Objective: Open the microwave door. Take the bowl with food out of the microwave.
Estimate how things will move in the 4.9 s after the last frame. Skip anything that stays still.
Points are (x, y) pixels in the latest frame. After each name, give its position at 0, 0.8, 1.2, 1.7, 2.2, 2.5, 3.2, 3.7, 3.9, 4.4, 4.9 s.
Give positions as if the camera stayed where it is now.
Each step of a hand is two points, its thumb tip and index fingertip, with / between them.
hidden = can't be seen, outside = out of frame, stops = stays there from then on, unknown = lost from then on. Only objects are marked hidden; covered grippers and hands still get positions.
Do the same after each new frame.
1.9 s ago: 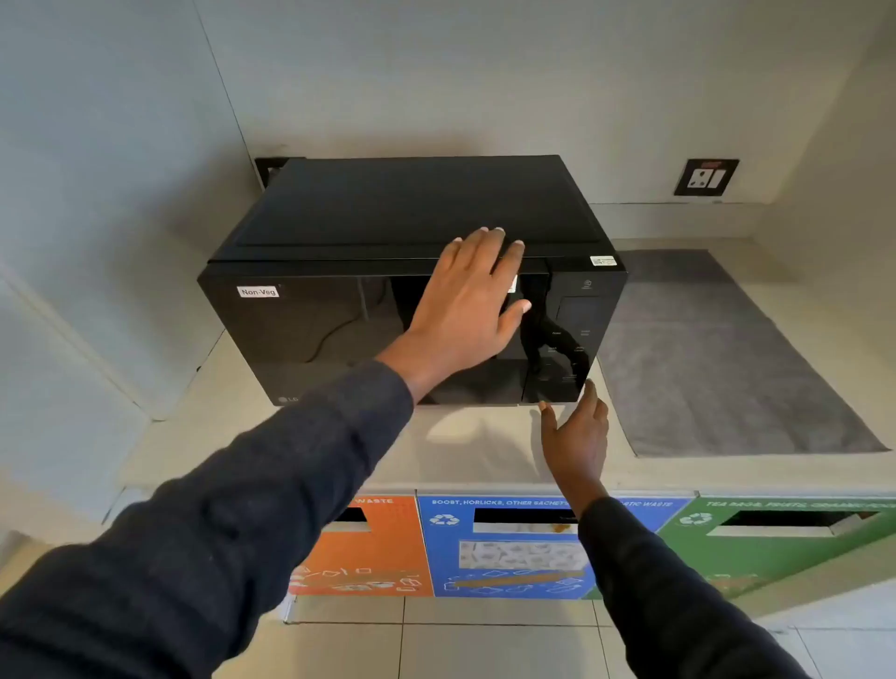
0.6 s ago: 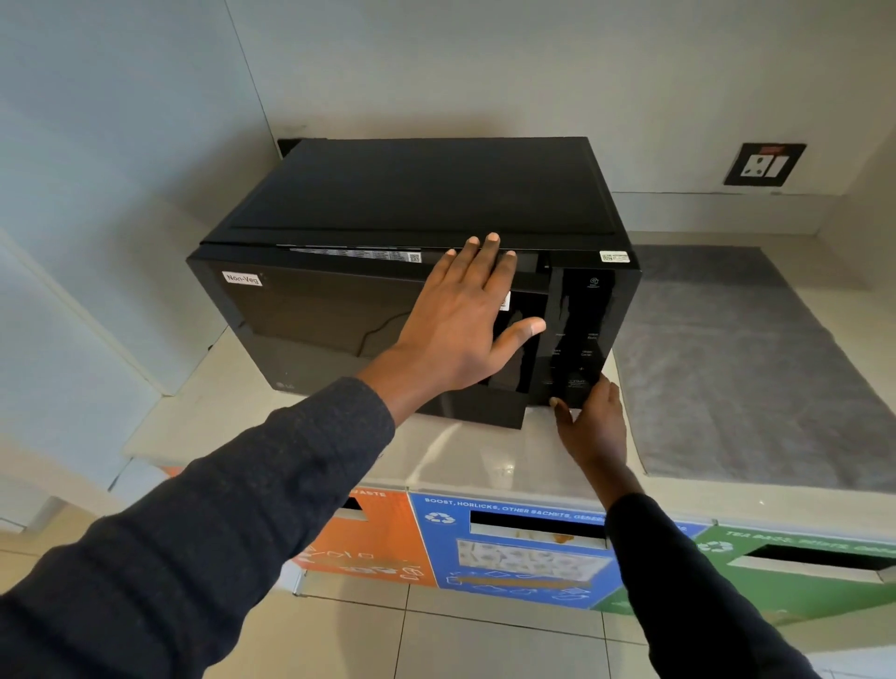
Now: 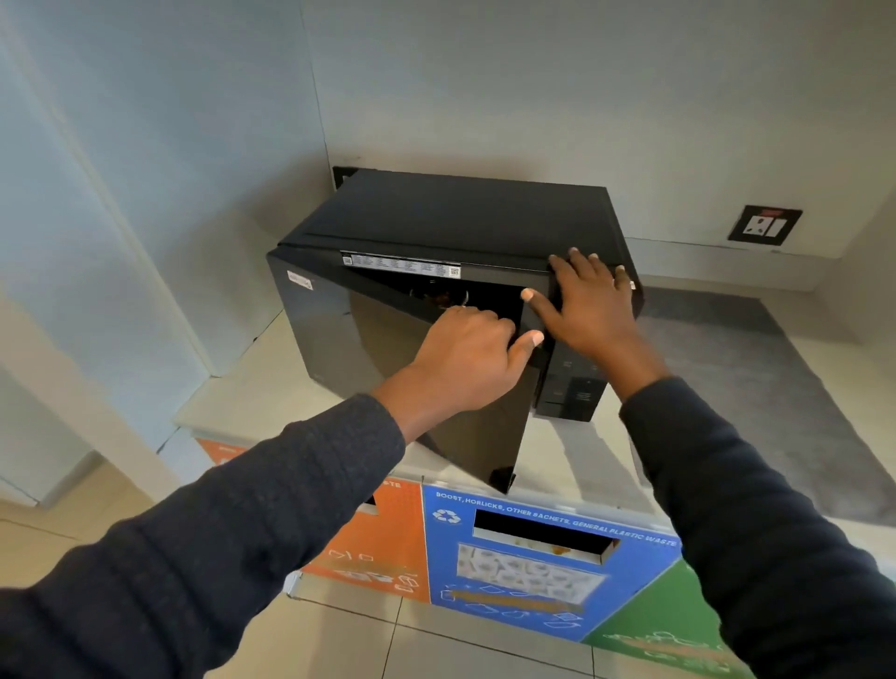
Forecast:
black microwave door: (395, 358) (354, 436) (294, 457) (230, 461) (177, 437) (170, 432) (246, 371) stops
left hand: (531, 330)/(489, 361) (389, 348)/(330, 282) (357, 359)/(304, 284) (322, 374)/(277, 285) (333, 378)/(280, 287) (335, 364)/(275, 284) (396, 367)/(371, 348) (382, 324)/(367, 315) (380, 309)/(368, 302) (391, 292)/(398, 305) (406, 284)/(412, 295)
right hand: (527, 289)/(556, 256) (513, 307)/(554, 254) (515, 308)/(554, 254) (515, 310)/(553, 255) (516, 313)/(554, 254) (516, 313)/(553, 253) (453, 374)/(480, 354) (458, 341)/(481, 328) (462, 318)/(481, 311) (469, 298)/(470, 311) (458, 287)/(443, 302)

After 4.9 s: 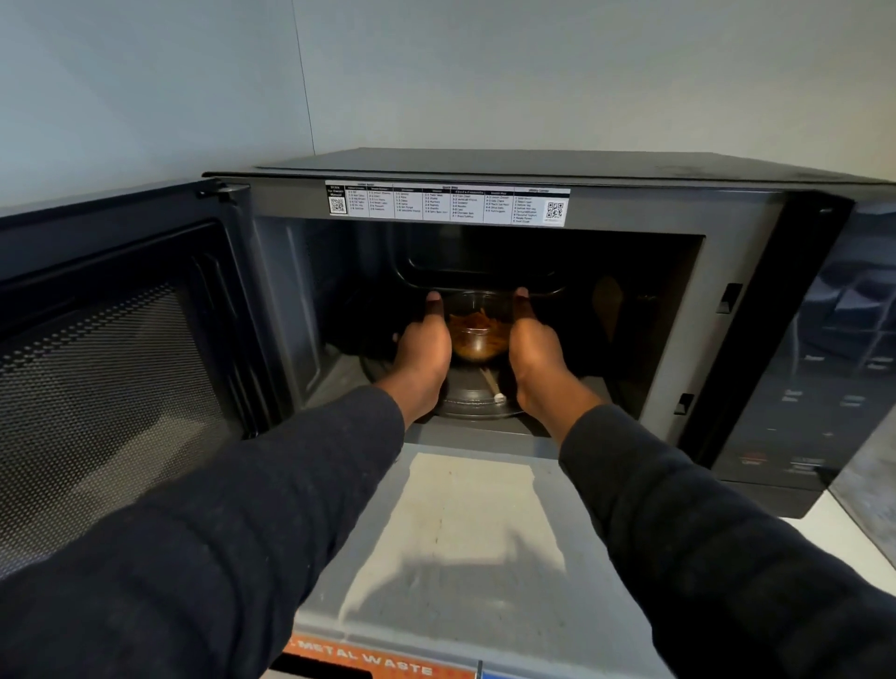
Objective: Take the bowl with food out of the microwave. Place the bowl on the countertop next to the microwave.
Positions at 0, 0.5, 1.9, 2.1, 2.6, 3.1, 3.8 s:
glass bowl of orange food: (477, 329) (483, 332) (828, 488) outside outside outside outside
left hand: (431, 286)/(435, 315) (434, 299)/(451, 317) (774, 459)/(725, 379) outside outside outside outside
right hand: (517, 287)/(491, 315) (524, 290)/(497, 309) outside outside outside outside outside

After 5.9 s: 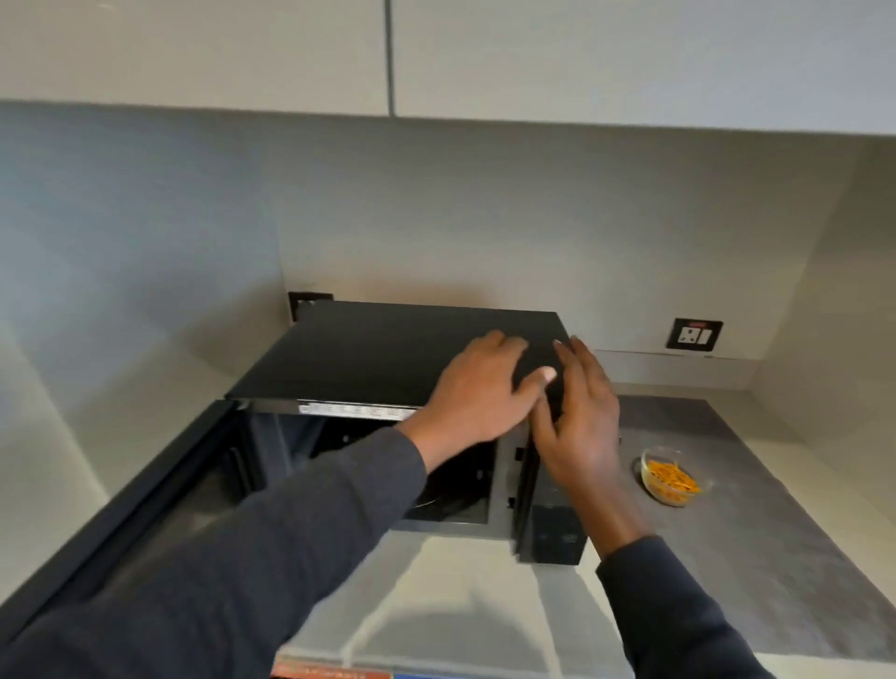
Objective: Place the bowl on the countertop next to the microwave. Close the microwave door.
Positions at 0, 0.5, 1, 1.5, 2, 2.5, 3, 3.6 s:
black microwave door: (157, 521) (132, 648) outside (312, 635) (376, 541) (370, 493) (371, 482) (372, 479)
left hand: (535, 366)/(511, 343) (276, 435)/(223, 388) (281, 479)/(241, 402) (345, 448)/(310, 404) (404, 428)/(382, 383) (427, 407)/(407, 384) (426, 398)/(404, 391) (426, 395)/(406, 388)
right hand: (521, 390)/(548, 348) (451, 428)/(484, 392) (448, 435)/(483, 394) (451, 428)/(482, 392) (457, 403)/(480, 393) (437, 434)/(478, 403) (462, 445)/(483, 400) (460, 440)/(483, 398)

